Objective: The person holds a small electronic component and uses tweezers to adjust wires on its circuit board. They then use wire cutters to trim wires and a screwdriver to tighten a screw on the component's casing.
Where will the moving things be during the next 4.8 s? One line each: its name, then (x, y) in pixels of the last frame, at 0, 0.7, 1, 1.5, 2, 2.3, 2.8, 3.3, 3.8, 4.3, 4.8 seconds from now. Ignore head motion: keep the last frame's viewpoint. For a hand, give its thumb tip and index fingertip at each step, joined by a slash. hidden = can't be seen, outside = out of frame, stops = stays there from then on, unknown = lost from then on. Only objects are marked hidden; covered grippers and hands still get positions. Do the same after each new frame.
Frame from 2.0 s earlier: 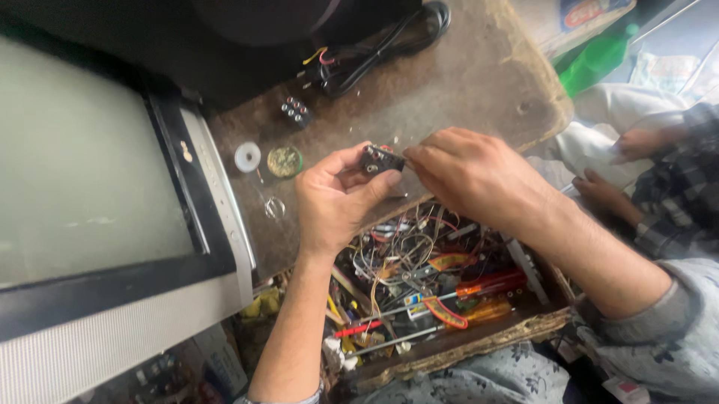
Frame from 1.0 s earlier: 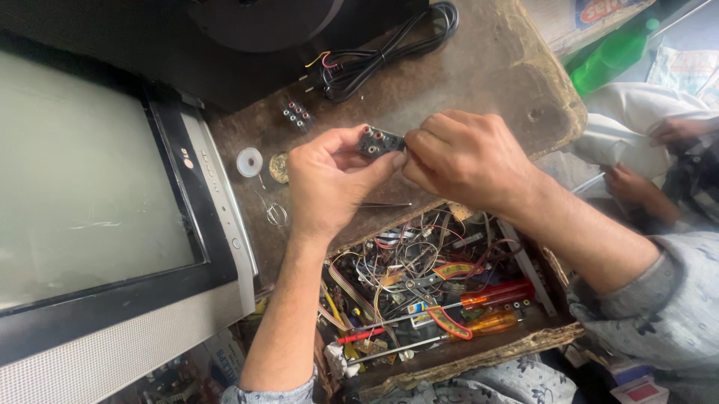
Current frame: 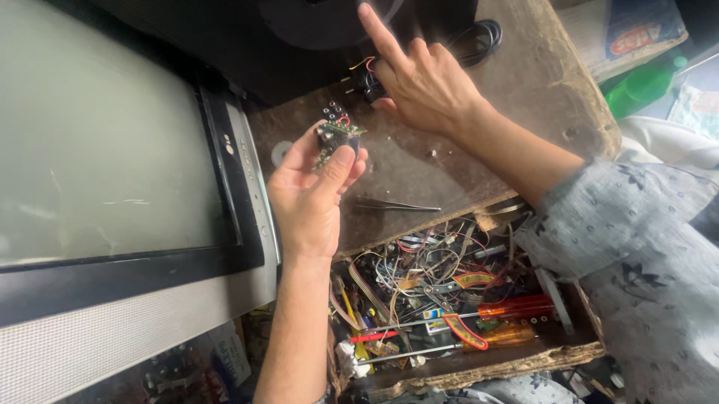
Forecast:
small green circuit board with black RCA socket block: (339, 138) (369, 138) (379, 138) (371, 142) (334, 173) (344, 175) (394, 164) (394, 155) (384, 150) (389, 151) (390, 152)
wire cutters with red and yellow handles: (455, 305) (455, 305) (455, 305) (455, 305) (455, 305) (456, 320) (514, 297) (507, 292) (494, 256) (469, 196) (457, 183)
left hand: (348, 153)/(334, 123) (386, 161)/(356, 117) (390, 166)/(364, 118) (379, 164)/(364, 128) (350, 194)/(326, 162) (359, 194)/(333, 160) (397, 183)/(386, 149) (397, 171)/(391, 145) (385, 161)/(383, 144) (394, 167)/(387, 141) (389, 165)/(386, 140)
right hand: (386, 107)/(394, 68) (411, 162)/(413, 159) (411, 163)/(405, 153) (392, 222)/(399, 205) (479, 293)/(481, 252) (459, 346)/(460, 266) (522, 338)/(467, 275) (520, 321)/(467, 272) (517, 301)/(450, 239) (480, 227)/(472, 137) (472, 210)/(465, 135)

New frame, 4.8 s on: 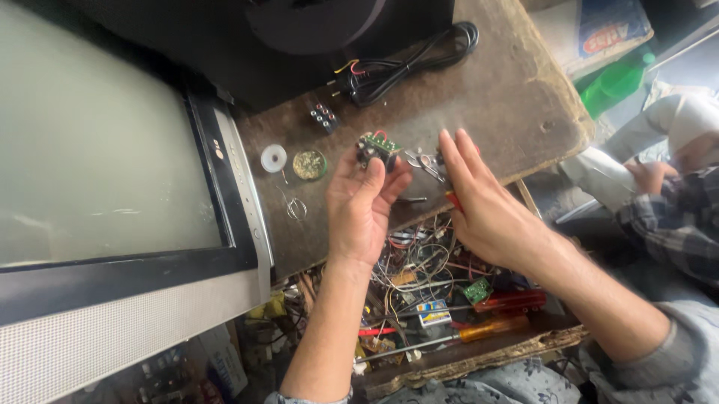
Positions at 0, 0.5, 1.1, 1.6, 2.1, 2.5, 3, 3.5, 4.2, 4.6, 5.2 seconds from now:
small green circuit board with black RCA socket block: (377, 150) (372, 155) (380, 160) (392, 157) (376, 148) (330, 164) (318, 179) (349, 156) (372, 146) (380, 159) (388, 166)
metal tweezers: (410, 200) (410, 200) (410, 200) (410, 200) (410, 200) (410, 200) (377, 190) (409, 169) hidden hidden (413, 181)
wire cutters with red and yellow handles: (444, 177) (435, 172) (434, 175) (432, 179) (475, 192) (440, 333) (444, 313) stops
left hand: (377, 163)/(373, 139) (384, 172)/(357, 143) (389, 174)/(362, 151) (401, 174)/(382, 144) (374, 159)/(374, 140) (331, 170)/(331, 157) (311, 184)/(319, 177) (359, 156)/(342, 145) (367, 151)/(380, 148) (372, 166)/(373, 145) (383, 170)/(379, 155)
right hand: (459, 204)/(448, 131) (448, 211)/(445, 135) (453, 213)/(449, 133) (455, 205)/(444, 138) (483, 241)/(457, 162) (428, 339)/(422, 282) (395, 195)/(390, 183) (415, 187)/(417, 185) (473, 328)/(447, 296) (466, 275)/(466, 254) (411, 191)/(409, 199)

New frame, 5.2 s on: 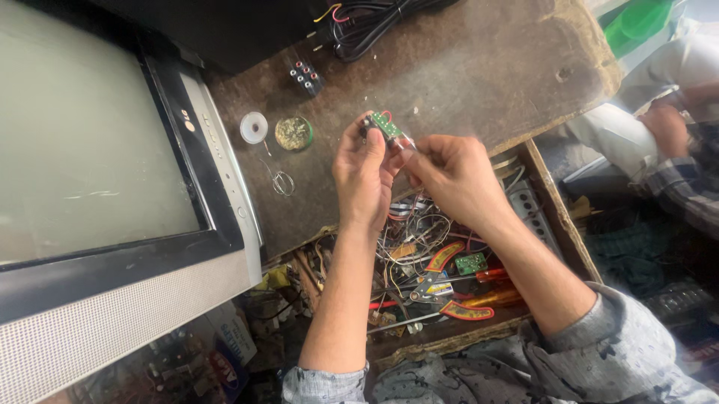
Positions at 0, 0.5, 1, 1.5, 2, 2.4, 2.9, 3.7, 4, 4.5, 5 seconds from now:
small green circuit board with black RCA socket block: (381, 128) (382, 126) (380, 127) (388, 129) stops
metal tweezers: (408, 145) (408, 141) (416, 134) (443, 133) (417, 144) (419, 144) (423, 144) (558, 164) (441, 149) (417, 148) (417, 148)
left hand: (375, 134)/(371, 117) (375, 130)/(375, 115) (387, 130)/(374, 110) (396, 142)/(376, 118) (395, 145)/(373, 118) (399, 149)/(382, 118) (402, 149)/(387, 120) (398, 149)/(379, 123) (395, 145)/(379, 115) (394, 145)/(380, 115) (396, 145)/(385, 116)
right hand: (407, 156)/(406, 164) (406, 146)/(403, 161) (416, 139)/(414, 154) (450, 152)/(446, 148) (418, 155)/(424, 169) (417, 155)/(428, 168) (418, 154)/(425, 173) (550, 180)/(554, 167) (442, 168)/(448, 159) (421, 161)/(424, 165) (422, 160)/(428, 167)

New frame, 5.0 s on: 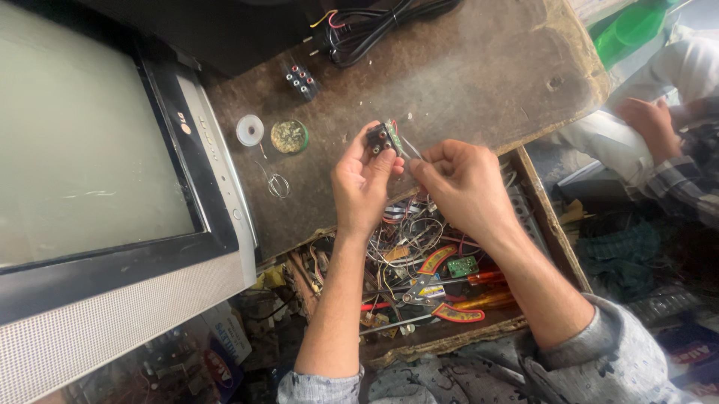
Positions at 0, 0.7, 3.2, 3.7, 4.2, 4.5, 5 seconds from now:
small green circuit board with black RCA socket block: (384, 138) (389, 141) (363, 162) (357, 164) (377, 170) (374, 174) (368, 181)
metal tweezers: (411, 153) (419, 153) hidden hidden (456, 172) (451, 171) (442, 170)
left hand: (391, 149)/(381, 120) (394, 154)/(381, 124) (377, 176)/(332, 154) (368, 177)/(319, 164) (379, 192)/(332, 160) (370, 193)/(348, 166) (376, 198)/(348, 166)

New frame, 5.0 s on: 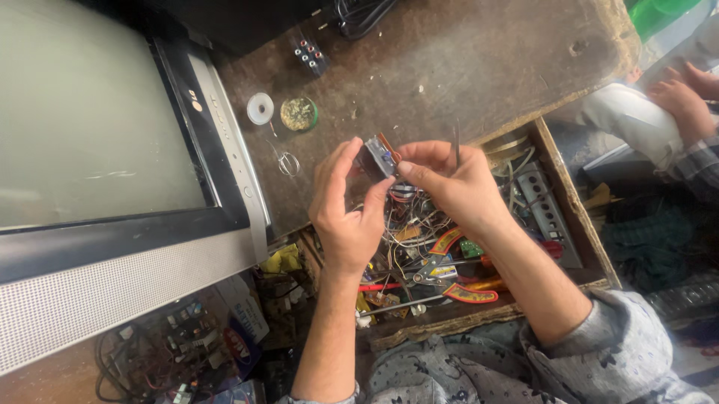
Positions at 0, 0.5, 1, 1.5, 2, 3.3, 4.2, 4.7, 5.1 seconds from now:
small green circuit board with black RCA socket block: (379, 157) (386, 164) (388, 160) (369, 152) (368, 148) (397, 163) (403, 169) stops
metal tweezers: (456, 146) (447, 148) (414, 170) (458, 142) (518, 249) (439, 187) (438, 180) stops
left hand: (386, 174)/(357, 140) (380, 184)/(375, 144) (381, 178)/(382, 139) (381, 172)/(350, 130) (380, 165)/(357, 130) (411, 178)/(386, 143) (412, 180)/(392, 149) stops
right hand: (403, 169)/(399, 159) (396, 168)/(392, 152) (402, 156)/(399, 140) (443, 165)/(443, 153) (512, 250)/(519, 237) (445, 203)/(449, 199) (440, 186)/(451, 190) (433, 189)/(440, 188) (439, 193)/(432, 198)

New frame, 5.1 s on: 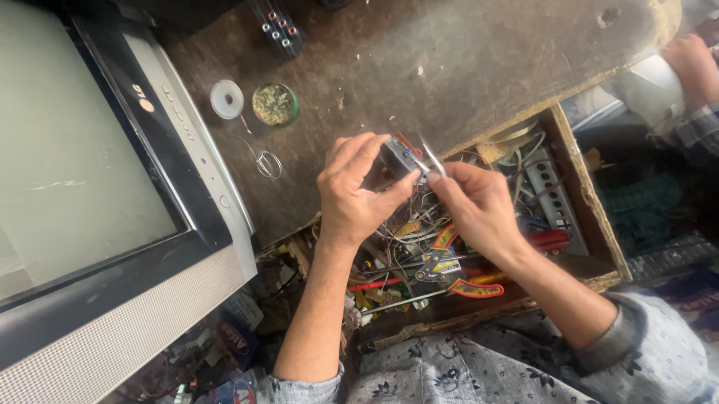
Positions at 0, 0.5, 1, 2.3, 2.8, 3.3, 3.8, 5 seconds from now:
small green circuit board with black RCA socket block: (402, 156) (401, 160) (401, 166) (394, 140) (382, 132) (368, 125) (355, 116) (355, 149)
metal tweezers: (430, 163) (427, 166) (427, 172) (474, 48) hidden hidden hidden hidden
wire cutters with red and yellow handles: (454, 265) (454, 265) (454, 265) (454, 265) (454, 265) (457, 241) (506, 239) (420, 155)
left hand: (411, 169)/(390, 138) (411, 169)/(390, 139) (408, 176)/(392, 147) (406, 152)/(381, 119) (368, 126)/(348, 116) (366, 133)/(355, 120) (335, 132)/(330, 101) (364, 168)/(336, 128)
right hand: (436, 178)/(428, 183) (434, 174)/(441, 179) (426, 179)/(416, 174) (493, 50)/(496, 56) (503, 202)/(483, 187) (470, 260)/(488, 252) (548, 240)/(498, 177) (431, 187)/(417, 104)

